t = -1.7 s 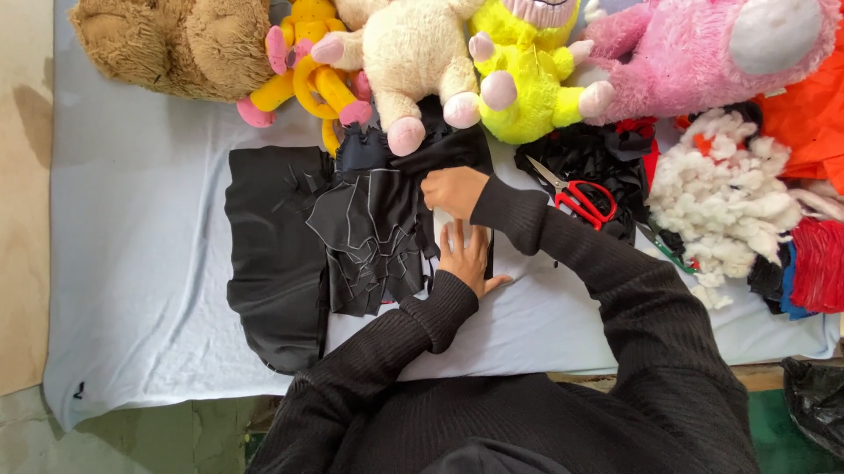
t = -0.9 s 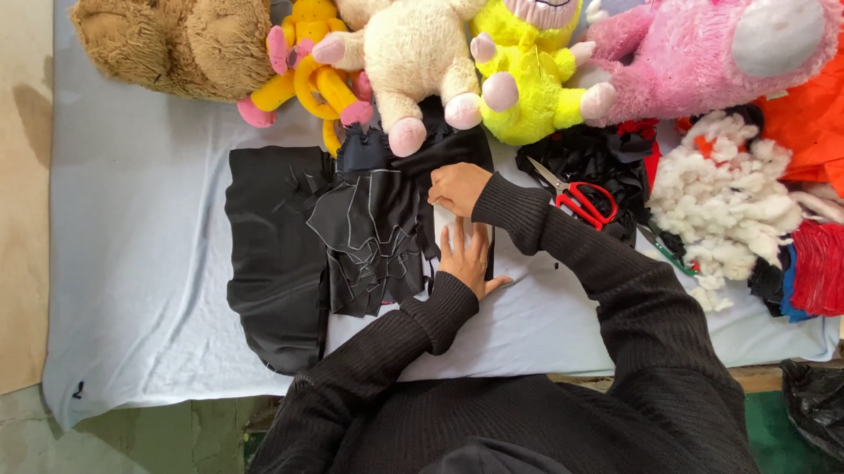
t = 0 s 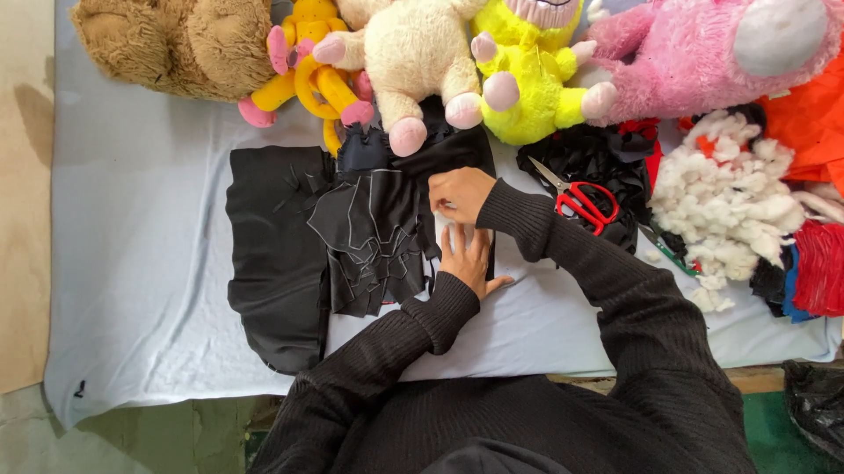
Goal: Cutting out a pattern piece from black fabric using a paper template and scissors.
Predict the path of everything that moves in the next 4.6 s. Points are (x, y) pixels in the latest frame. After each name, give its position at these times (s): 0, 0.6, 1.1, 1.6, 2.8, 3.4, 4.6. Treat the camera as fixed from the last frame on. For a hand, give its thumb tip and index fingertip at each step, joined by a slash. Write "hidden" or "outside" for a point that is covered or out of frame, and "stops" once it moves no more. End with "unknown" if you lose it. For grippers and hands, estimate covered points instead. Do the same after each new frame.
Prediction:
left hand: (511, 280)/(484, 228) (510, 276)/(486, 236) (513, 280)/(486, 234) (509, 278)/(489, 233) (447, 224)/(460, 217) (447, 231)/(461, 219) (451, 247)/(457, 221)
right hand: (443, 211)/(440, 212) (435, 238)/(441, 237) (429, 233)/(436, 239) (432, 231)/(433, 230) (444, 243)/(446, 241) (442, 255)/(451, 258) (460, 271)/(458, 270)

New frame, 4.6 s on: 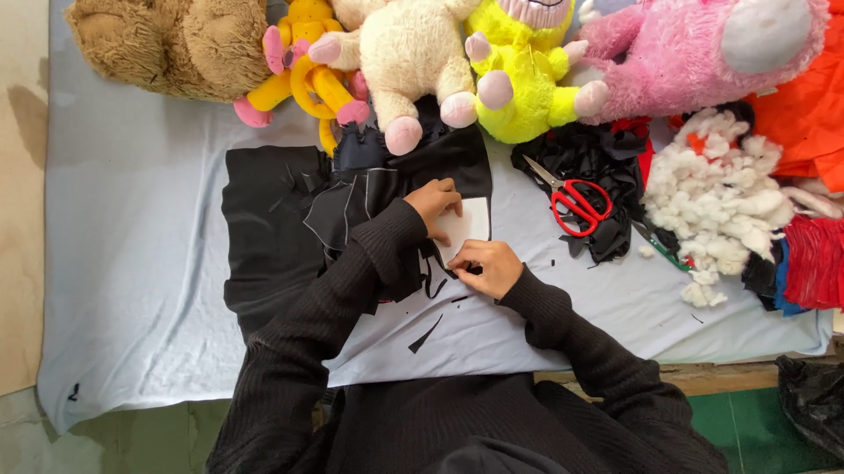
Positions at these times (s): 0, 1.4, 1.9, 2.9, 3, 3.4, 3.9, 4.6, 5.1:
right hand: (456, 267)/(454, 266) (457, 266)/(463, 271) (456, 262)/(463, 268) (469, 251)/(469, 255) (467, 251)/(469, 256) (469, 251)/(473, 254) (469, 251)/(466, 248) (474, 263)/(480, 264) (472, 255)/(474, 253)

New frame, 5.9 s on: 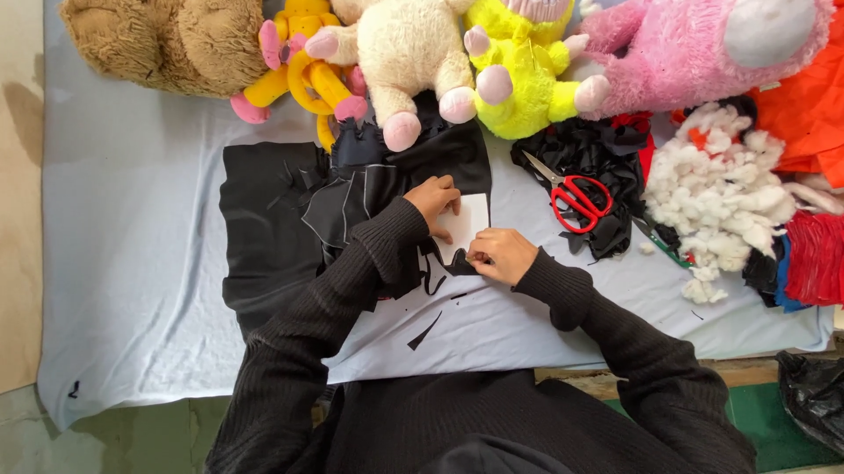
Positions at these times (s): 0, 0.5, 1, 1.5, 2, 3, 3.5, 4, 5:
red-handled scissors: (566, 190) (566, 190) (566, 190) (566, 190) (566, 190) (565, 190) (564, 189) (557, 185) (545, 202)
white paper template: (463, 224) (463, 224) (463, 224) (463, 224) (463, 224) (461, 237) (377, 225) stops
left hand: (450, 242)/(449, 214) (450, 245)/(448, 215) (450, 242)/(449, 216) (451, 244)/(449, 216) (449, 246)/(449, 217) (453, 233)/(454, 208) (363, 213)/(359, 181) (447, 200)/(455, 189) (503, 301)/(498, 242)
right hand: (475, 263)/(477, 259) (492, 261)/(498, 261) (483, 265)/(489, 265) (477, 266)/(482, 266) (480, 266)/(485, 266) (567, 214)/(574, 197) (566, 208)/(578, 187) (566, 210)/(573, 177) (547, 212)/(552, 214)

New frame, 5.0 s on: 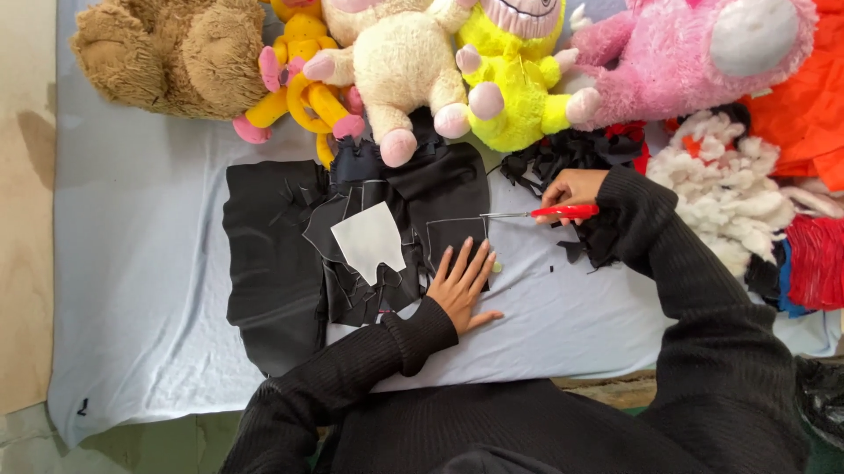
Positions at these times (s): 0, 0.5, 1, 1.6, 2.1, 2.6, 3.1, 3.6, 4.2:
red-handled scissors: (541, 213) (537, 212) (535, 210) (537, 210) (540, 211) (533, 211) (523, 213) stops

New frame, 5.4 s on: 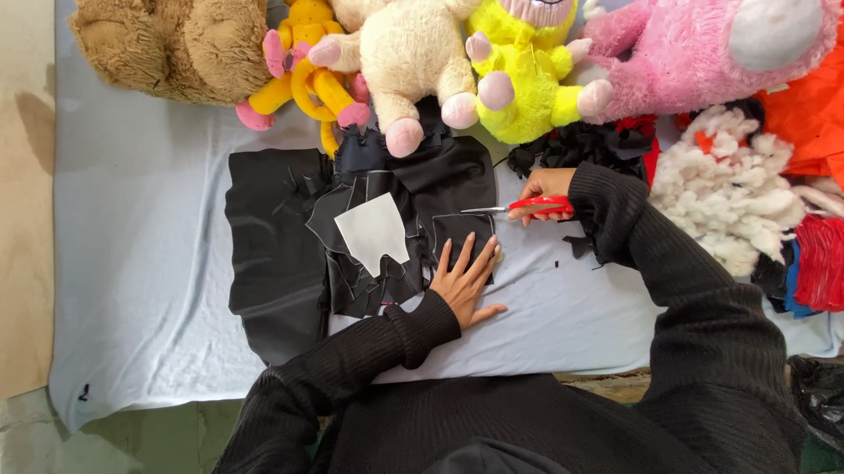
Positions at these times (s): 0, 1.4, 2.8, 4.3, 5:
red-handled scissors: (518, 207) (510, 210) (504, 211) (486, 211) (490, 210)
right hand: (522, 220)/(531, 228) (514, 232)/(529, 227) (510, 235)/(524, 226) (490, 233)/(505, 227) (494, 229)/(507, 227)

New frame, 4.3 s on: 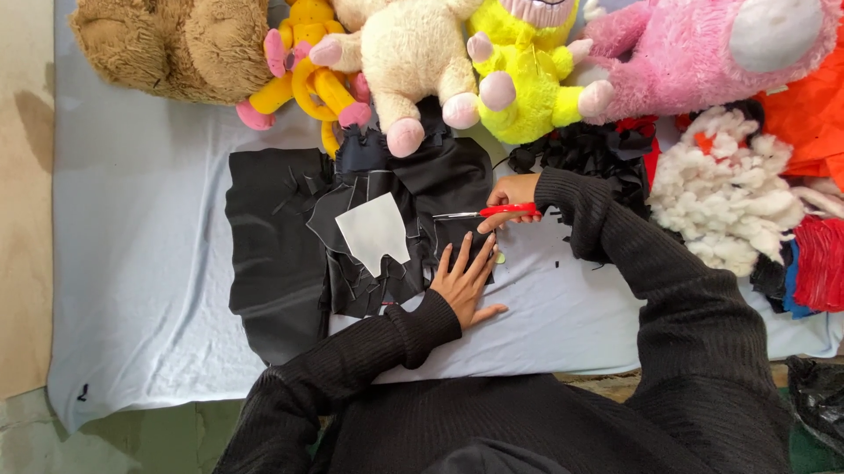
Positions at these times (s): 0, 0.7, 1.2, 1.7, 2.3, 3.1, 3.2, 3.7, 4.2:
red-handled scissors: (488, 212) (492, 211) (500, 209) (496, 220) (493, 222) (490, 223) (490, 223) (488, 223) (492, 187)
left hand: (506, 308)/(497, 249) (504, 305)/(502, 251) (436, 224)/(394, 178) (441, 227)/(437, 192) (447, 232)/(447, 193) (447, 236)/(446, 198) (447, 236)/(447, 198) (451, 239)/(450, 198) (444, 241)/(429, 174)
right hand: (492, 233)/(507, 228) (495, 229)/(509, 228) (503, 226)/(513, 226) (504, 248)/(507, 236) (498, 248)/(507, 237) (492, 241)/(505, 237) (491, 242)/(504, 238) (486, 242)/(504, 240) (481, 226)/(488, 199)

